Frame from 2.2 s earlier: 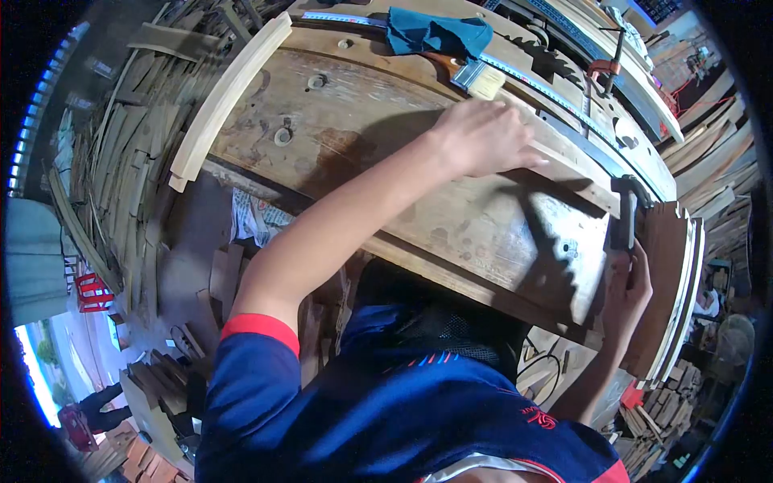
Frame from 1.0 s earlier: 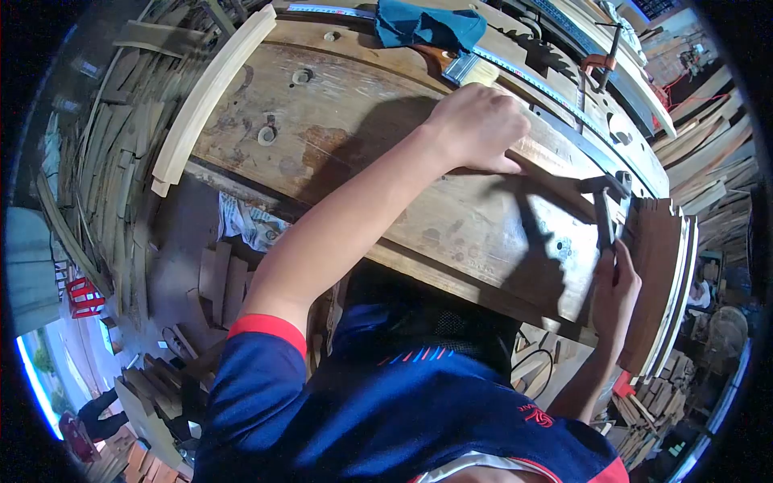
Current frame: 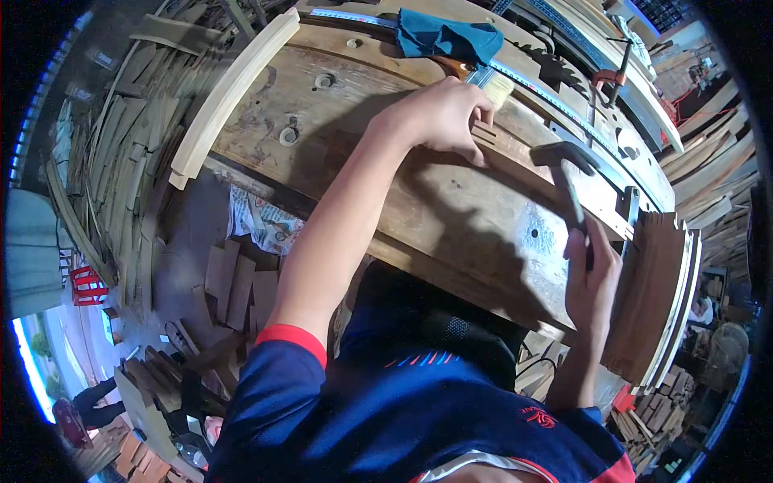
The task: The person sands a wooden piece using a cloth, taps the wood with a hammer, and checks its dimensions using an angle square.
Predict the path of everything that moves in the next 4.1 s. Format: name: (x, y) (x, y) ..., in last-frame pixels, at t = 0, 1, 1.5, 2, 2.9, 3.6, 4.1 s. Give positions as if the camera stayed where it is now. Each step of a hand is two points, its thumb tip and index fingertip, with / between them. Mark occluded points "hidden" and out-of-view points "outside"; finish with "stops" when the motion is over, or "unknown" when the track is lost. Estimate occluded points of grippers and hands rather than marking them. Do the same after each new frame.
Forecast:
hammer with dark wooden handle: (572, 199) (573, 205) (586, 205) (566, 209) (601, 221) (614, 240) (613, 244)
reddish wooden piece with notched end: (550, 179) (551, 176) (553, 162) (552, 157) (551, 164) (551, 166) (561, 170)
left hand: (474, 156)/(479, 124) (494, 158)/(481, 122) (490, 159)/(487, 117) (487, 160)/(487, 119) (486, 163)/(487, 120) (486, 162)/(486, 120) (543, 193)/(533, 106)
right hand: (575, 231)/(576, 211) (574, 229)/(577, 215) (588, 232)/(589, 218) (570, 233)/(574, 220) (602, 245)/(602, 239) (615, 260)/(615, 256) (621, 248)/(600, 233)

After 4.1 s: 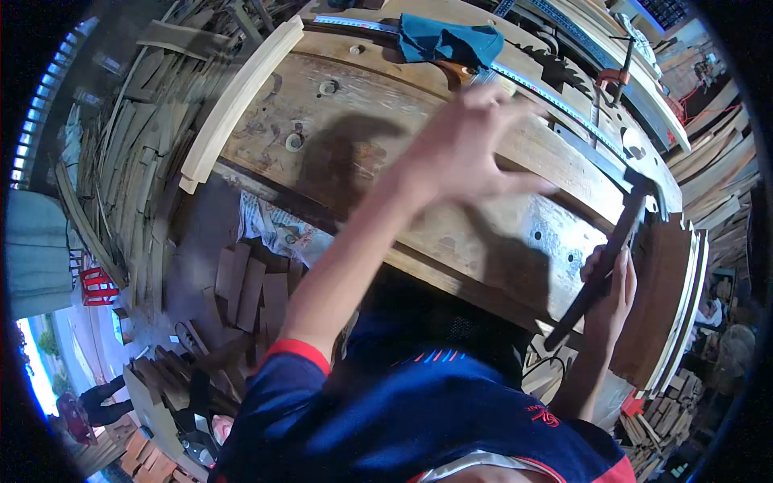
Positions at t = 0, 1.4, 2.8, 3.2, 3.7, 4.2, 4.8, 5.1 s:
hammer with dark wooden handle: (616, 245) (552, 220) (534, 213) (537, 209) (549, 214) (584, 233) (568, 221) (551, 211)
left hand: (542, 194)/(532, 108) (546, 255)/(527, 266) (521, 258)/(505, 273) (523, 264)/(508, 275) (535, 270)/(519, 283) (567, 277)/(552, 284) (550, 270)/(536, 279) (535, 266)/(524, 271)
right hand: (624, 250)/(604, 235) (603, 226)/(623, 198) (599, 228)/(623, 204) (599, 229)/(623, 204) (600, 229)/(624, 205) (598, 228)/(629, 203) (599, 226)/(623, 207) (599, 231)/(624, 215)

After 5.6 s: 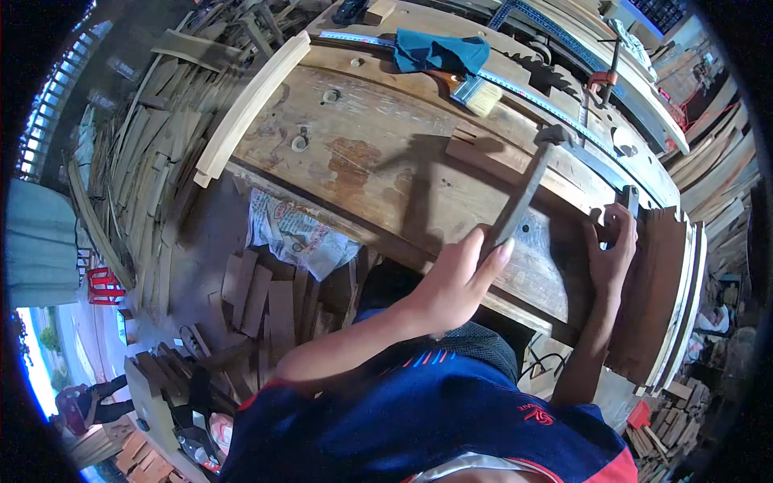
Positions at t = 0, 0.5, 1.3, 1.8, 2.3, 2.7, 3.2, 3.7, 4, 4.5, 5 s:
hammer with dark wooden handle: (522, 197) (550, 224) (559, 229) (560, 229) (580, 245) (575, 240) (563, 227) (560, 227) (563, 229) (554, 229) (526, 232)
left hand: (511, 246)/(496, 253) (535, 265)/(518, 271) (544, 272)/(526, 274) (545, 272)/(530, 273) (558, 288)/(541, 289) (559, 282)/(539, 286) (547, 272)/(532, 274) (545, 270)/(531, 273) (550, 272)/(531, 276) (539, 276)/(528, 274) (510, 284)/(496, 289)
right hand: (587, 226)/(609, 209) (590, 223)/(615, 205) (598, 223)/(612, 201) (592, 228)/(615, 200) (591, 228)/(637, 195) (591, 229)/(638, 195) (593, 229)/(621, 196) (591, 228)/(608, 207) (590, 227)/(608, 208) (593, 227)/(610, 209) (580, 234)/(604, 214)

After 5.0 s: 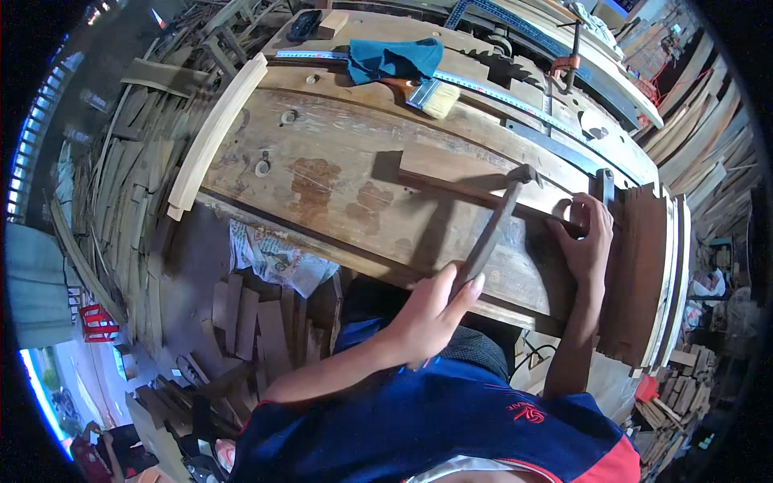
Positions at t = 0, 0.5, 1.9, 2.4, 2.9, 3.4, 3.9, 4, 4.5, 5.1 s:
hammer with dark wooden handle: (493, 232) (516, 192) (543, 240) (538, 216) (521, 214) (522, 221) (516, 194) (502, 157) (481, 133) (470, 120)
reddish wooden piece with notched end: (495, 188) (533, 197) (496, 186) (505, 192) stops
metal angle square: (571, 155) (571, 155) (571, 155) (571, 155) (571, 155) (571, 155) (571, 155) (571, 155) (573, 163) (599, 162)
left hand: (481, 286)/(470, 292) (486, 277)/(478, 280) (526, 287)/(515, 288) (525, 267)/(512, 268) (518, 258)/(502, 274) (514, 263)/(506, 271) (516, 237)/(500, 215) (492, 198)/(486, 170) (466, 135)/(459, 121) (451, 119)/(441, 100)
right hand: (554, 224)/(577, 201) (553, 222)/(575, 191) (561, 227)/(588, 180) (629, 237)/(626, 224) (710, 400)/(750, 296) unknown

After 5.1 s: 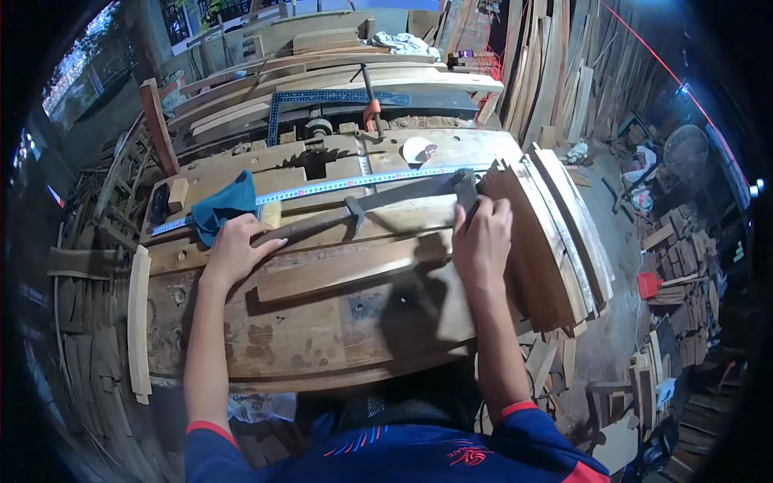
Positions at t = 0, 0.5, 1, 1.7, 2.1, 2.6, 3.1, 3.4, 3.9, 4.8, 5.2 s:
hammer with dark wooden handle: (304, 227) (300, 227) (288, 231) stops
reddish wooden piece with notched end: (355, 266) (355, 266) (355, 266) (370, 273) (368, 269) (367, 271) (368, 263) (366, 269) (353, 275) stops
metal angle square: (423, 188) (460, 178) (421, 242) (423, 251) (422, 251) (423, 250) (431, 259) (377, 265) (371, 259) stops
left hand: (279, 244)/(267, 232) (276, 244)/(266, 232) (338, 282)/(335, 239) (340, 290)/(355, 263) (343, 291)/(355, 265) (342, 292)/(352, 264) (336, 291)/(340, 234) (333, 296)/(345, 241) (337, 298)/(351, 247) (338, 296)/(369, 278) (338, 296)/(370, 276)
right hand: (461, 207)/(480, 206) (516, 213)/(528, 212) (470, 259)/(486, 253) (470, 265)/(485, 262) (472, 264)/(482, 257) (478, 266)/(483, 260) (454, 319)/(472, 282) (407, 312)/(407, 280) (409, 300)/(402, 272) (411, 295)/(403, 267) (416, 297)/(399, 266)

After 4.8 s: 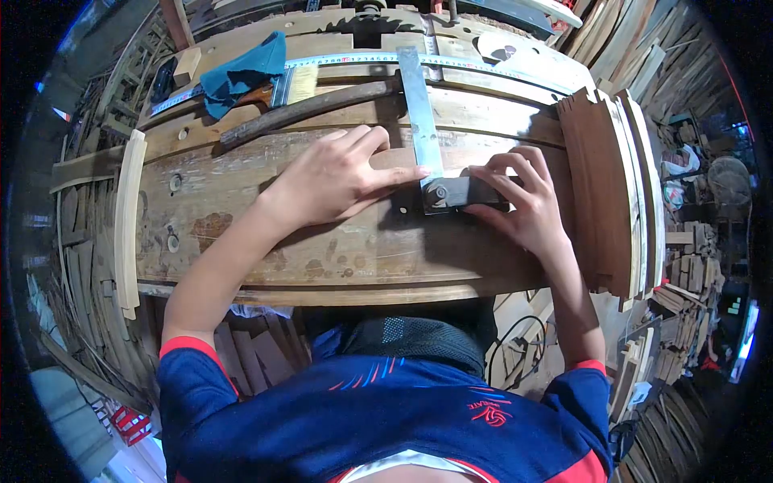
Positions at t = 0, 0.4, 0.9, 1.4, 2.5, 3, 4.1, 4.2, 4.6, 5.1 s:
reddish wooden piece with notched end: (402, 164) (403, 164) (418, 163) (422, 172) (398, 173) (394, 168) hidden hidden hidden hidden
metal angle square: (426, 147) (426, 145) (602, 129) (508, 143) (418, 205) (415, 199) stops
pale wooden piece with tenon: (129, 220) (129, 220) (129, 220) (129, 220) (129, 220) (129, 220) (145, 209) (144, 207) stops
left hand: (380, 192)/(429, 175) (381, 191)/(432, 173) (387, 195)/(426, 136) (383, 189)/(436, 155) (372, 194)/(417, 150) (374, 196)/(403, 136) (151, 244)/(128, 240) (149, 241)/(126, 237) (151, 219)/(118, 202) (141, 220)/(122, 200)
right hand: (472, 208)/(474, 171) (475, 212)/(468, 168) (608, 156)/(621, 136) (583, 105)/(578, 109) (436, 143)/(444, 128) (422, 142)/(449, 127) (430, 142)/(444, 127) stops

